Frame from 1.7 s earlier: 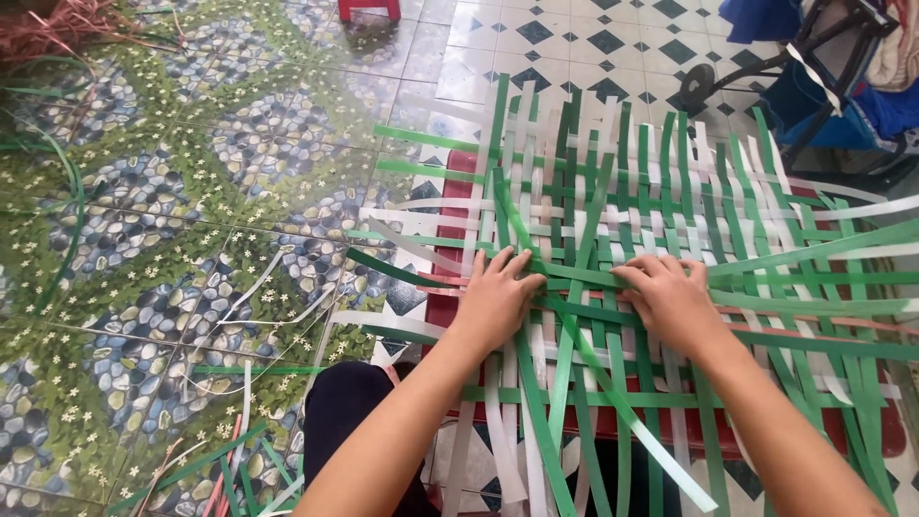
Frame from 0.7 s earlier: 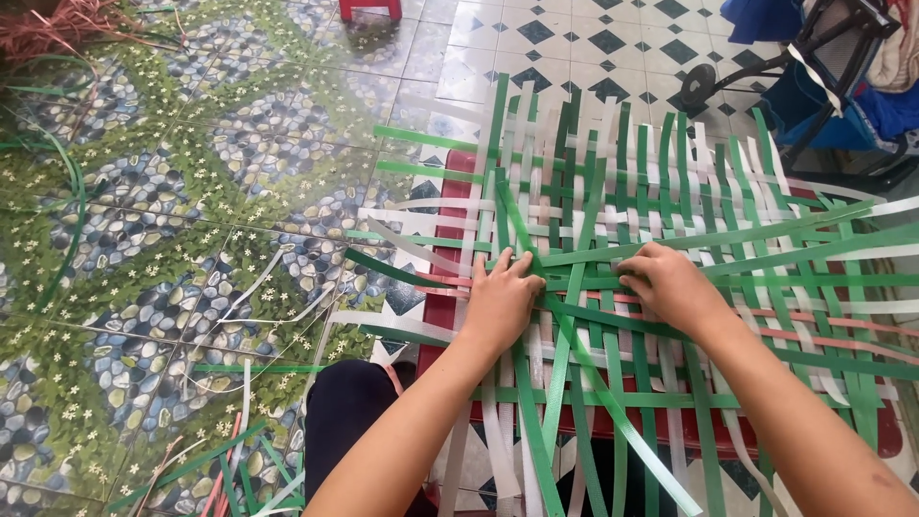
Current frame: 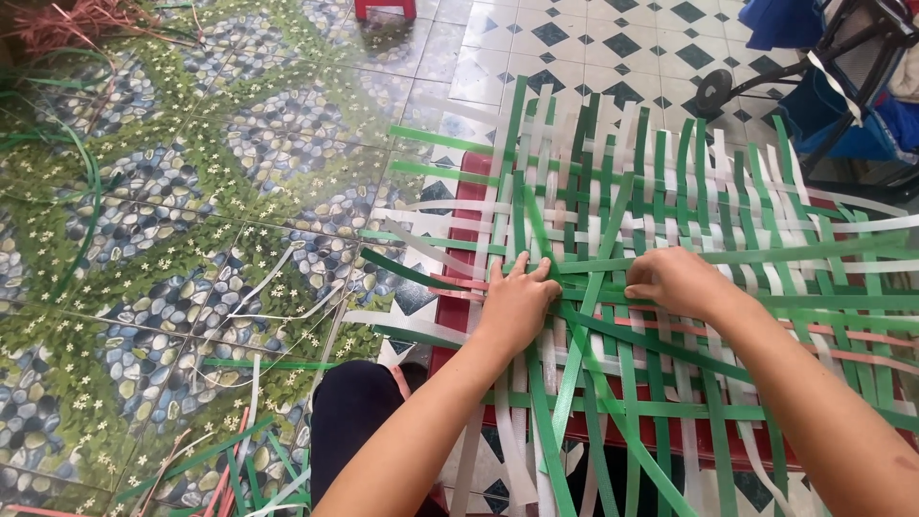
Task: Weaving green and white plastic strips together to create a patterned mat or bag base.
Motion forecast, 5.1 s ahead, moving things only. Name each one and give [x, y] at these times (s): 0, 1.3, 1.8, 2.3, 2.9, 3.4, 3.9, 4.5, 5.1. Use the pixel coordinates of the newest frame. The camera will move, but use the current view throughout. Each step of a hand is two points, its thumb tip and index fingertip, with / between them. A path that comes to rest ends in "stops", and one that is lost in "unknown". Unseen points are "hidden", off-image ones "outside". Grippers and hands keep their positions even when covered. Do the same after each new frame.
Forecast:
short green plastic strip: [586, 313] [586, 313] [586, 313] [586, 313] [586, 315] [589, 313] [581, 314] [601, 325] [586, 329]
long dark green plastic strip: [725, 368] [725, 368] [725, 368] [725, 368] [735, 385] [745, 391] [747, 382] [729, 372] [734, 369]
long green plastic strip: [740, 300] [733, 309] [733, 309] [733, 309] [734, 310] [742, 313] [743, 306] [729, 321] [733, 318]
long light green plastic strip: [732, 257] [719, 247] [721, 240] [723, 231] [727, 269] [734, 313] [735, 303] [722, 327] [725, 317]
left hand: [547, 295]/[555, 298] [542, 299]/[554, 302] [547, 298]/[554, 301] [547, 296]/[557, 295] [547, 298]/[544, 256] [549, 299]/[533, 242] [524, 335]/[516, 253] [535, 326]/[529, 296] [544, 327]/[529, 306]
right hand: [632, 294]/[631, 291] [682, 280]/[677, 278] unknown

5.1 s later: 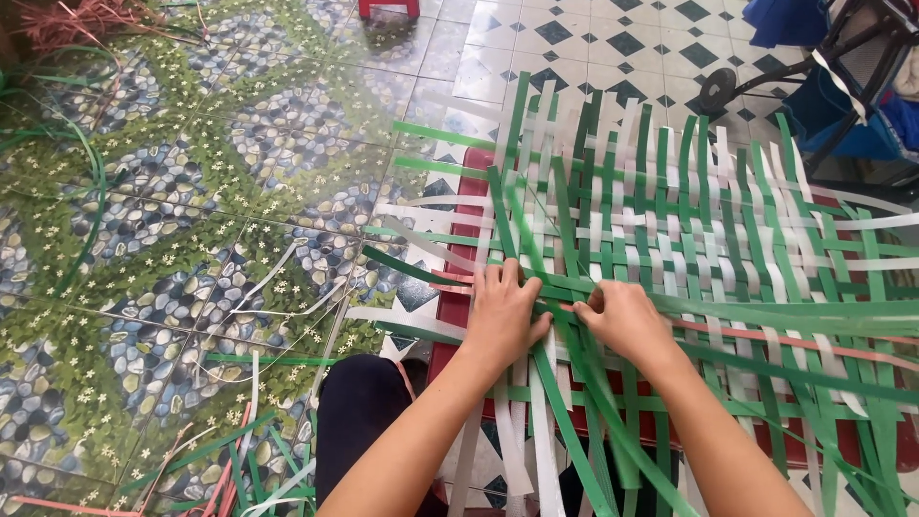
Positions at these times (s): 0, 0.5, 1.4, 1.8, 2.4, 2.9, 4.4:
bright green plastic strip: [574, 349] [563, 346] [568, 344] [552, 335] [544, 339] stops
short green plastic strip: [586, 323] [565, 316] [570, 314] stops
green plastic strip: [538, 349] [511, 348] [538, 326] stops
long green plastic strip: [732, 312] [724, 315] [731, 333] [727, 338] [730, 342] [740, 332] [737, 318]
long light green plastic strip: [725, 312] [712, 335] [716, 329] [713, 335] [722, 340] [717, 325] [715, 298]
left hand: [544, 320]/[529, 300] [541, 320]/[523, 299] [531, 304]/[536, 257] [551, 309]/[548, 255] [552, 315]/[552, 255] [554, 313]/[555, 269] [548, 318]/[526, 279]
right hand: [577, 309]/[592, 319] [576, 316]/[575, 312] [577, 328]/[581, 265] [566, 326]/[575, 260] [568, 314]/[578, 261] [609, 277]/[606, 257] [585, 328]/[588, 273]

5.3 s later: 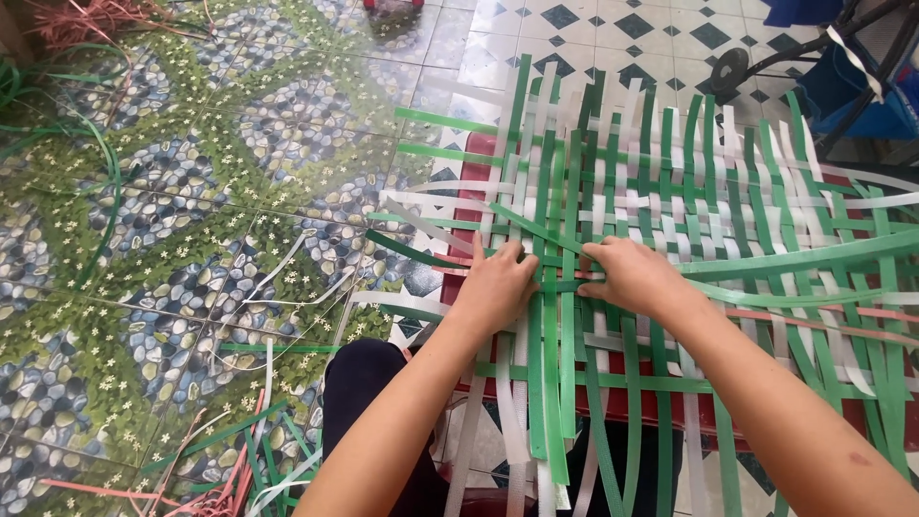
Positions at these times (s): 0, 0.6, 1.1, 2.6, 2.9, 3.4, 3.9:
long dark green plastic strip: [740, 325] [743, 320] [719, 291] [735, 281] [733, 293] stops
long green plastic strip: [740, 299] [736, 302] [710, 279] [721, 261] stops
long light green plastic strip: [711, 269] [707, 259] [694, 297] [659, 247] [662, 252] [663, 261] [671, 263]
left hand: [530, 284]/[527, 270] [525, 284]/[526, 265] [524, 280]/[528, 262] [535, 283]/[532, 281] [538, 290]/[536, 286] [548, 294]/[538, 280] [536, 290]/[557, 260]
right hand: [587, 295]/[590, 266] [584, 300]/[587, 254] [579, 295]/[581, 266] [601, 260]/[585, 242] [599, 262]/[584, 245] [590, 292]/[576, 239] [584, 319]/[571, 239]

